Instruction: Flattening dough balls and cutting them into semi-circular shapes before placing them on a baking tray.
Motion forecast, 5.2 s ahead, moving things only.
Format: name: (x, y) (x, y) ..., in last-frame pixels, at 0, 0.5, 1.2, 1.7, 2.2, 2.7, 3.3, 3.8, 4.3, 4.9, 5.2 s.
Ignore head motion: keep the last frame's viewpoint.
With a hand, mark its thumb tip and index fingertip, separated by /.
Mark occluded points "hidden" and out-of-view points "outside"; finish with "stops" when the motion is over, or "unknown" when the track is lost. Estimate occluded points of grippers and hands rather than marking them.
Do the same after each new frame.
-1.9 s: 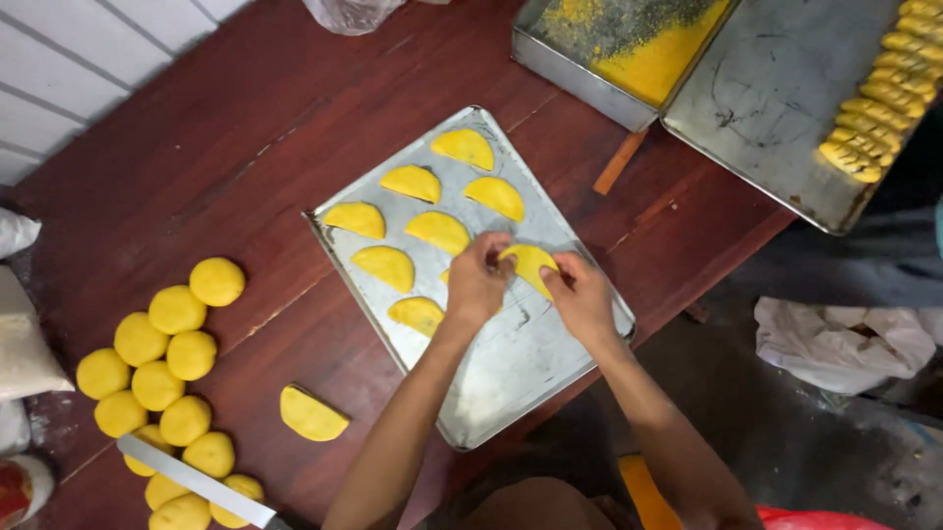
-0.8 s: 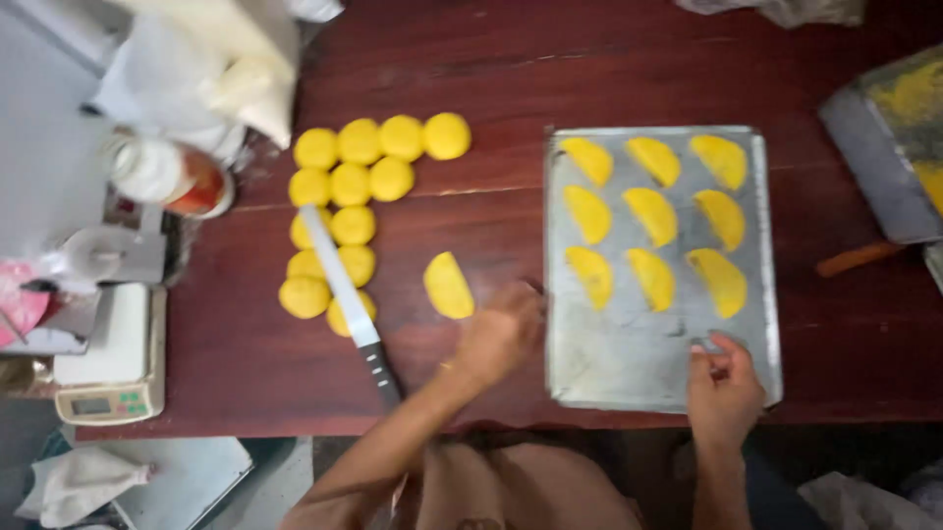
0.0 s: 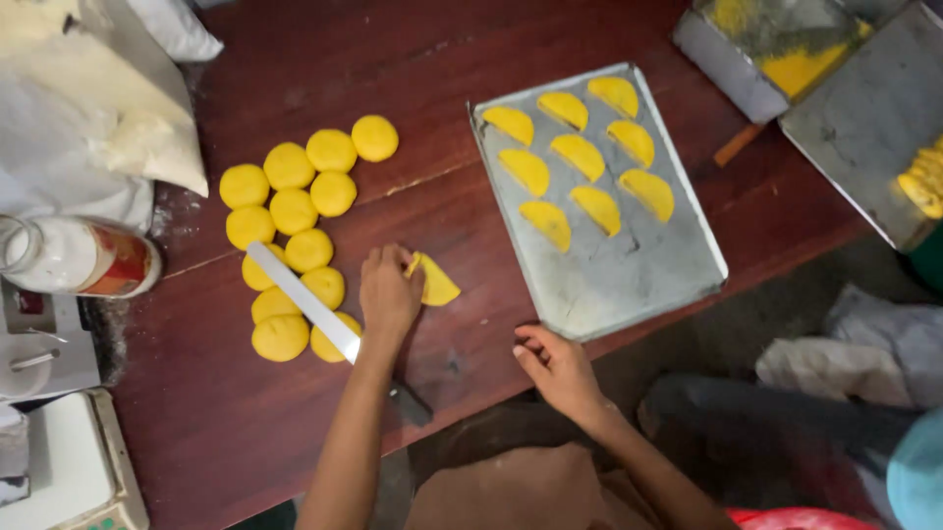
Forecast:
yellow semicircular dough piece: (435, 281) (494, 283) (537, 347) (563, 288) (568, 285) (552, 286) stops
yellow dough ball: (374, 138) (374, 138) (374, 138) (374, 138) (374, 138) (374, 138) (374, 138) (374, 138) (397, 190) (430, 272) (412, 285)
left hand: (421, 272)/(408, 263) (483, 290)/(463, 262) (526, 333)/(522, 322) (552, 276)/(549, 273) (553, 273)/(551, 262) (543, 283)/(543, 261) (268, 403)/(260, 390) (278, 178)/(249, 158) (397, 191)/(363, 148) (421, 279)/(403, 260) (396, 278)/(383, 261)
right hand: (519, 355)/(517, 336) (520, 336)/(495, 330) (540, 351)/(538, 342) (576, 295)/(582, 277) (581, 292)/(584, 279) (562, 328)/(581, 286) (382, 390)/(366, 351) (416, 289)/(425, 251) (425, 283)/(435, 244) (443, 263)/(439, 240) (438, 259)/(434, 234)

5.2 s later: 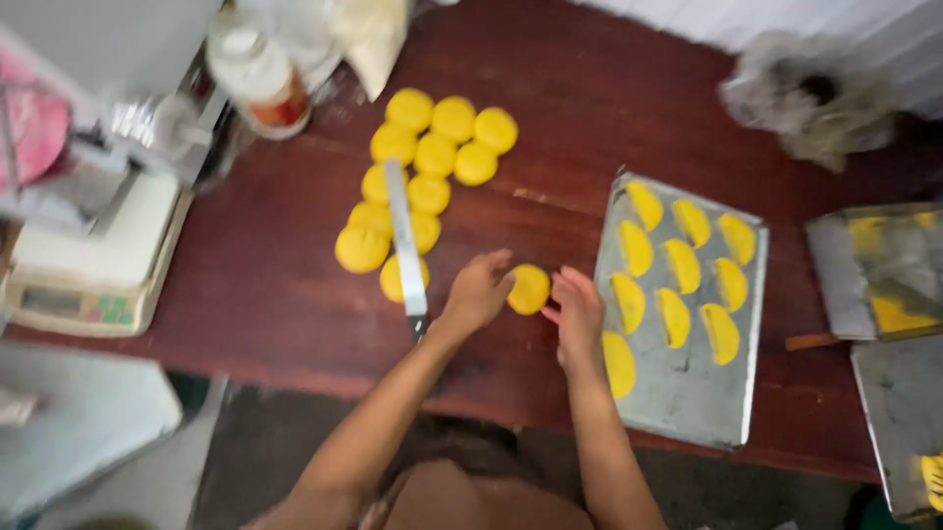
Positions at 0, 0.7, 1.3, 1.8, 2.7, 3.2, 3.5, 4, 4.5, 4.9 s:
yellow dough ball: (528, 289) (528, 289) (500, 292) (529, 290) (515, 292) (523, 302) (526, 306) (517, 292) (516, 291) (525, 298)
left hand: (512, 280)/(508, 259) (453, 297)/(453, 264) (282, 261)/(285, 245) (321, 264)/(327, 264) (306, 268)/(309, 258) (322, 270)/(328, 269) (334, 272)/(335, 272) (316, 263)/(322, 263) (508, 345)/(515, 294) (509, 363)/(522, 306)
right hand: (558, 289)/(565, 269) (541, 247)/(556, 226) (479, 231)/(495, 197) (489, 207)/(505, 186) (491, 213)/(516, 184) (464, 241)/(501, 200) (450, 280)/(485, 229) (485, 281)/(492, 231) (505, 352)/(525, 302) (512, 341)/(535, 289)

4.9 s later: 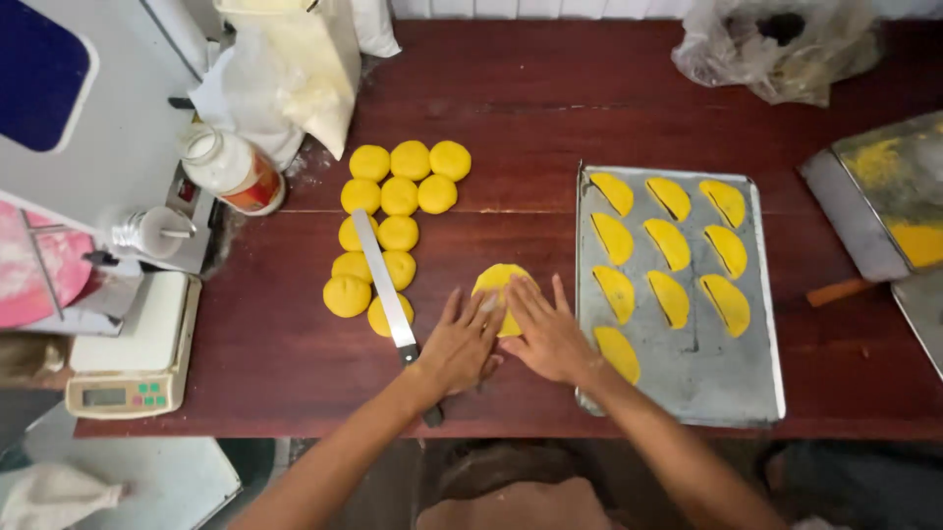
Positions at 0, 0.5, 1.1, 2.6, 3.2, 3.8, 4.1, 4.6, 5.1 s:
yellow dough ball: (504, 297) (504, 303) (500, 307) (500, 307) (500, 307) (504, 307) (502, 306) (500, 307) (442, 296)
long knife with black handle: (395, 315) (395, 315) (395, 315) (406, 309) (519, 374) (505, 348) (505, 348) (508, 346) (453, 413)
left hand: (501, 362)/(501, 305) (497, 344)/(494, 285) (490, 373)/(480, 320) (335, 389)/(313, 355) (462, 383)/(471, 335) (491, 286)/(490, 272) (489, 283)/(487, 276) (484, 279)/(483, 277) (359, 312)/(361, 289)
right hand: (499, 342)/(508, 288) (512, 334)/(521, 282) (511, 367)/(522, 317) (387, 388)/(395, 333) (501, 422)/(511, 387) (501, 407)/(502, 356) (503, 407)/(499, 354) (505, 403)/(509, 351) (448, 478)/(446, 442)

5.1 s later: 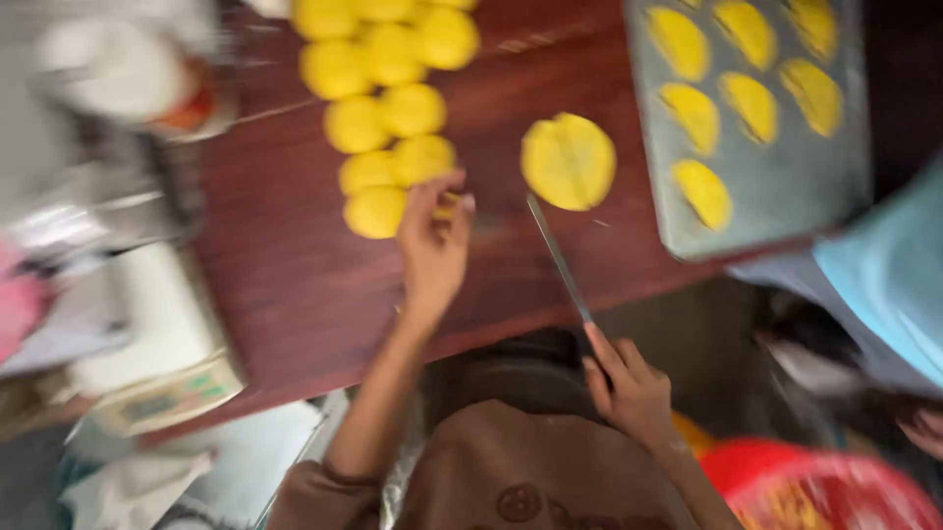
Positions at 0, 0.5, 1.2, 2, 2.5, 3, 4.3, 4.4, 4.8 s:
yellow dough ball: (569, 162) (569, 162) (617, 173) (702, 235) (793, 202) (812, 197) (779, 210) stops
yellow semicircular dough piece: hidden hidden hidden (567, 177) (567, 177) (567, 177) (654, 190) (694, 200) (698, 252)
long knife with black handle: (575, 294) (400, 239) (414, 237) stops
left hand: (469, 206)/(463, 178) (317, 334)/(306, 321) (614, 160)/(606, 132) (710, 213)/(707, 184) (825, 181)/(834, 166) (861, 169)/(872, 155) (675, 186)/(680, 161) (707, 195)/(702, 156) (763, 205)/(739, 203)
right hand: (596, 357)/(593, 324) (479, 297)/(482, 259) (665, 273)/(667, 251) (746, 253)/(731, 233) (829, 215)/(833, 207) (871, 201)/(874, 193) (688, 260)/(641, 255) (730, 231)/(654, 222) (746, 249)/(735, 233)

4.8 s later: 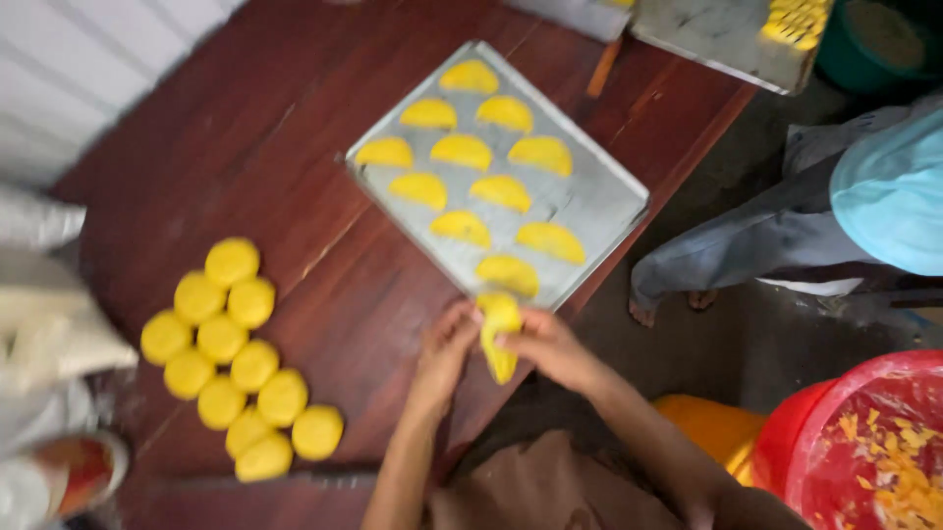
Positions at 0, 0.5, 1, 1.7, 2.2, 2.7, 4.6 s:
yellow semicircular dough piece: (542, 153) (542, 153) (542, 153) (542, 153) (542, 153) (542, 153) (563, 243)
yellow semicircular dough piece: (508, 274) (508, 274) (508, 274) (508, 274) (508, 274) (508, 274) (487, 327)
yellow dough ball: (551, 241) (551, 241) (551, 241) (551, 241) (551, 241) (551, 241) (539, 314)
yellow semicircular dough piece: (500, 333) (565, 212) (588, 190) (586, 207) (586, 207) (586, 207) (596, 308)
silver metal baking tray: (498, 184) (498, 184) (498, 184) (498, 184) (498, 184) (498, 184) (521, 254)
left hand: (480, 306)/(481, 298) (557, 193)/(550, 190) (573, 166)/(568, 153) (346, 474)/(335, 465) outside outside (284, 525)/(286, 518)
right hand: (499, 339)/(490, 325) (601, 204)/(601, 191) (621, 187)/(628, 169) (523, 317)/(528, 268) (405, 483)/(398, 425) (389, 469)/(378, 428) (566, 354)/(561, 339)

